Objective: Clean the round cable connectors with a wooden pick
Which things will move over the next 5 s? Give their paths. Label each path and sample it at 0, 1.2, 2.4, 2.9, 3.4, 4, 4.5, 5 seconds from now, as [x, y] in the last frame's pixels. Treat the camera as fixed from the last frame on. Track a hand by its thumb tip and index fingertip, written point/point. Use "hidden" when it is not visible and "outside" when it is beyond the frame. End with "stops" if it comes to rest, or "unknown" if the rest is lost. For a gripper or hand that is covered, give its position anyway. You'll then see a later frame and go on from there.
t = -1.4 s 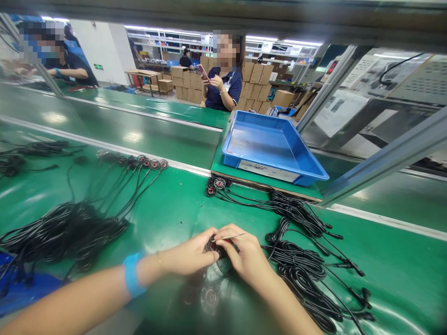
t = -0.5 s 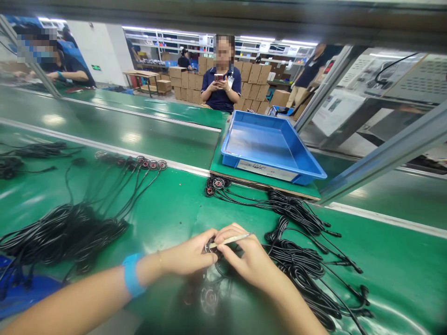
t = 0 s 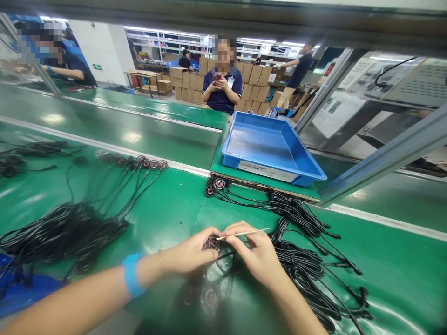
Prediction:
wooden pick: [242, 234] [234, 243] [230, 236] [232, 236] [247, 218] [236, 219] stops
round connector with black cable: [212, 244] [212, 247] [214, 245] [214, 244] [214, 238] [203, 240] [203, 250] [203, 250]
left hand: [218, 256]/[225, 245] [216, 260]/[220, 250] [217, 253]/[222, 242] [221, 254]/[224, 241] [216, 234]/[222, 231] [207, 231]/[213, 233] [201, 223]/[208, 225] [202, 223]/[209, 227]
right hand: [228, 238]/[223, 240] [222, 247]/[218, 247] [222, 238]/[218, 239] [226, 239]/[223, 241] [238, 222]/[233, 220] [231, 239]/[232, 237] [220, 281]/[218, 287] [219, 279]/[218, 284]

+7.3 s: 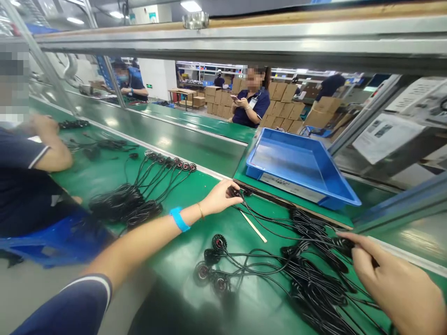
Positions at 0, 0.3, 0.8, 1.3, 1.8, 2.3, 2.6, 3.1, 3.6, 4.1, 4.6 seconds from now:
round connector with black cable: [232, 192] [229, 213] [232, 219] [236, 228] [237, 232] [235, 239] [233, 241] [232, 232] [233, 232] stops
left hand: [242, 201]/[240, 191] [234, 223]/[233, 206] [234, 228]/[236, 210] [236, 232]/[238, 216] [236, 231]/[242, 219] [236, 227]/[244, 235] [236, 228]/[239, 244] [236, 221]/[242, 225] [236, 222]/[242, 225] [238, 236]/[241, 231] [237, 240]/[244, 233]
right hand: [350, 251]/[339, 236] [328, 271]/[325, 267] [247, 245]/[244, 235] [247, 249]/[243, 241] [250, 251]/[248, 240] [251, 256]/[237, 239] [247, 262]/[233, 241] [249, 248]/[246, 232] [250, 249]/[246, 242] [247, 254]/[247, 247] [251, 257]/[246, 248]

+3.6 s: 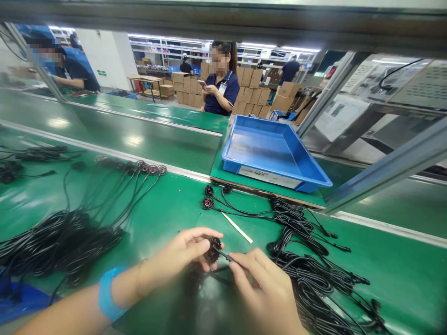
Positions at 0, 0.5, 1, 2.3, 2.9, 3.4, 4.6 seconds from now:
round connector with black cable: [213, 248] [211, 248] [212, 251] [213, 257] [214, 258] [216, 260] [212, 263]
left hand: [214, 240]/[223, 237] [219, 255]/[223, 244] [219, 259]/[226, 245] [218, 260]/[226, 244] [217, 259]/[227, 248] [216, 264]/[226, 241] [213, 270]/[228, 259]
right hand: [235, 266]/[230, 259] [232, 272]/[231, 264] [237, 278]/[230, 266] [224, 278]/[221, 275] [225, 279]/[222, 278] [227, 278]/[224, 281] [219, 285]/[220, 291]

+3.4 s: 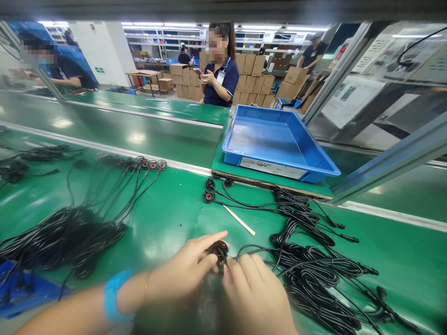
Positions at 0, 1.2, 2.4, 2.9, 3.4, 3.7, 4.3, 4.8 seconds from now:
left hand: [218, 257]/[228, 234] [215, 262]/[231, 251] [214, 271]/[226, 251] [213, 260]/[227, 239] [214, 255]/[224, 242] [214, 255]/[225, 247] [215, 257]/[226, 247] [216, 248]/[224, 248]
right hand: [229, 270]/[226, 272] [222, 276]/[223, 282] [224, 269]/[222, 268] [228, 267]/[225, 264] [233, 263]/[224, 259] [231, 267]/[225, 259] [230, 278]/[222, 263] [227, 266]/[223, 258]

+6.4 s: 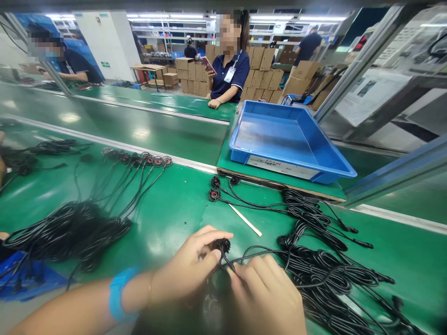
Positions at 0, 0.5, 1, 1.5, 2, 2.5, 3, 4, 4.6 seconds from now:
round connector with black cable: [220, 248] [222, 251] [222, 254] [223, 255] [224, 255] [224, 256] [225, 256] [223, 254] [217, 256]
left hand: [221, 252]/[236, 239] [222, 255]/[235, 243] [222, 259]/[235, 248] [223, 260]/[237, 249] [225, 260]/[237, 248] [226, 260]/[239, 250] [227, 259]/[239, 246] [228, 263]/[237, 246] [228, 265]/[227, 255]
right hand: [236, 270]/[237, 283] [233, 271]/[237, 284] [232, 273]/[235, 283] [233, 267]/[240, 287] [232, 267]/[240, 288] [231, 267]/[238, 287] [234, 267]/[238, 283] [234, 267]/[237, 280] [232, 273]/[229, 267]

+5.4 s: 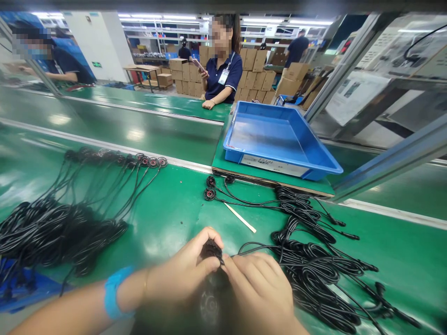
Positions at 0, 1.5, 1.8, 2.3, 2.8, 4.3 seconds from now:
wooden pick: [240, 218] [240, 218] [240, 218] [238, 218] [261, 255] [236, 246]
round connector with black cable: [212, 253] [214, 263] [214, 246] [212, 240] [213, 242] [214, 250]
left hand: [218, 260]/[221, 252] [215, 271]/[224, 268] [222, 252]/[223, 243] [218, 249]/[221, 237] [217, 248]/[221, 239] [220, 260]/[223, 254]
right hand: [231, 275]/[222, 258] [227, 270]/[226, 276] [227, 261]/[225, 266] [245, 221]/[244, 221] [240, 245]/[239, 245] [227, 250]/[219, 247]

